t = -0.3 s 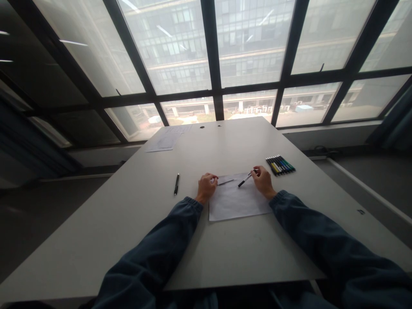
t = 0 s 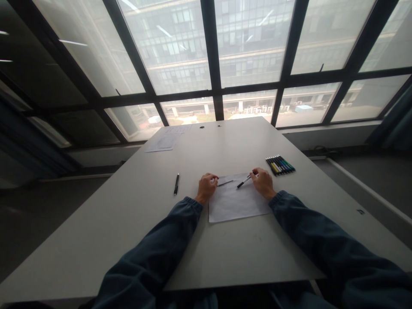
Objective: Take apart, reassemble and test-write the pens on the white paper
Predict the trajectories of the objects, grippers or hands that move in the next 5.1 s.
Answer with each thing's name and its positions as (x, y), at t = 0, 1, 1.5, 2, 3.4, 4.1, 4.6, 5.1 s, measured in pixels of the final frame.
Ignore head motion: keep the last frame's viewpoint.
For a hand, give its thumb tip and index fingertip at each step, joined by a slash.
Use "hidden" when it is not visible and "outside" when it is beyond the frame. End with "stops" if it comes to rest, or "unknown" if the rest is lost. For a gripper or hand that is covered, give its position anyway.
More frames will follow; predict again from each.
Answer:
clear pen with black grip: (247, 179) (241, 179) (250, 170) (242, 178) (241, 181) (255, 175) stops
thin pen ink refill: (225, 183) (225, 183) (225, 182) (225, 182) (224, 183) (223, 183) (224, 183) (231, 176)
right hand: (251, 173)/(252, 173) (241, 181)/(240, 182) (248, 171)/(247, 172) (243, 179)/(241, 179) (243, 180)/(241, 180) (227, 181)/(227, 184) (230, 179)/(227, 182) (237, 175)/(234, 177)

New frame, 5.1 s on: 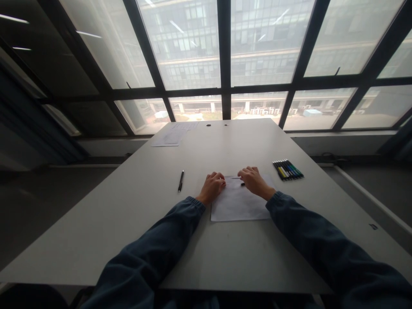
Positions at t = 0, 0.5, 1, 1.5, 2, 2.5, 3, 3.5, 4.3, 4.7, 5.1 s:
left hand: (225, 185)/(226, 186) (226, 182)/(226, 183) (227, 182)/(227, 183) (229, 182)/(230, 180) (221, 184)/(223, 182) (221, 184)/(223, 185) (224, 177)/(223, 177) (228, 181)/(225, 180) (230, 183)/(227, 182) (231, 183)/(227, 182) (233, 184)/(234, 182)

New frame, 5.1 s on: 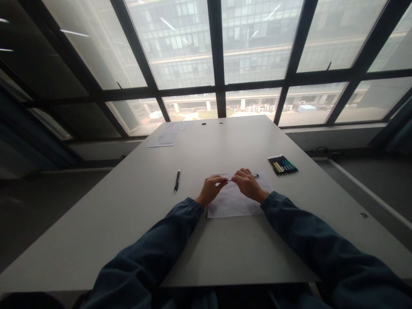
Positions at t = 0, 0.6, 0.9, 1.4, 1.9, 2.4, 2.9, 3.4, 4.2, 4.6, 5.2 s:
clear pen with black grip: (255, 176) (255, 176) (246, 182) (245, 176) (245, 176) (236, 178) (234, 180) stops
left hand: (229, 182)/(229, 181) (218, 177)/(219, 178) (218, 178)/(219, 179) (219, 178)/(220, 179) (219, 179)/(221, 180) (222, 181)/(224, 181) (224, 182)/(225, 182) (225, 183)/(224, 180) (226, 184)/(224, 180) (226, 185)/(224, 182) (226, 185)/(226, 183)
right hand: (233, 180)/(231, 183) (244, 176)/(242, 177) (246, 180)/(244, 181) (246, 174)/(245, 176) (246, 175)/(245, 176) (239, 178)/(238, 180) (236, 180)/(236, 181) (236, 180)/(235, 182) stops

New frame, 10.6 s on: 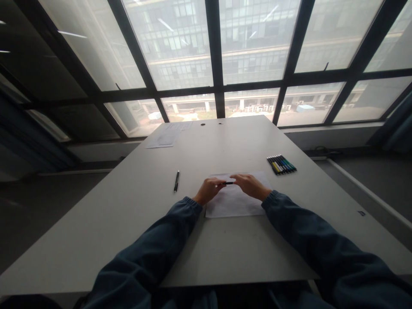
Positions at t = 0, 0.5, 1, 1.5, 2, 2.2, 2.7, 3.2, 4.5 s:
clear pen with black grip: (234, 183) (233, 182) (231, 171) stops
left hand: (226, 185)/(228, 183) (226, 183)/(226, 180) (221, 176)/(219, 173) (221, 176)/(219, 173) (222, 177)/(220, 172) (213, 170)/(218, 171) (218, 174)/(218, 180) stops
right hand: (235, 182)/(230, 179) (234, 182)/(230, 176) (244, 168)/(240, 169) (240, 173)/(241, 167) (242, 171)/(242, 176) stops

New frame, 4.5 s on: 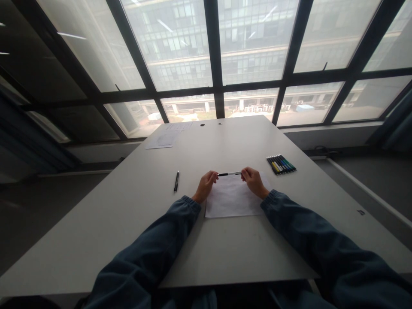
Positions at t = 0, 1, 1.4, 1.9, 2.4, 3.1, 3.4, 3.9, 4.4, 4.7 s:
clear pen with black grip: (230, 173) (231, 174) (230, 174) (232, 176) (242, 179) (248, 181) (247, 181) (240, 170) (245, 179) (245, 176)
left hand: (216, 173)/(219, 178) (220, 177)/(221, 179) (220, 177)/(220, 180) (222, 179)/(222, 180) (222, 181)/(225, 181) (218, 180)/(220, 181) (217, 180)/(221, 180) (224, 187)/(226, 180) stops
right hand: (242, 170)/(243, 177) (243, 169)/(244, 177) (242, 170)/(244, 179) (240, 170)/(238, 169) (249, 162)/(246, 170) (246, 166)/(244, 170) (256, 161)/(242, 173) (257, 161)/(241, 168) (236, 177)/(235, 177) (235, 179)/(238, 181)

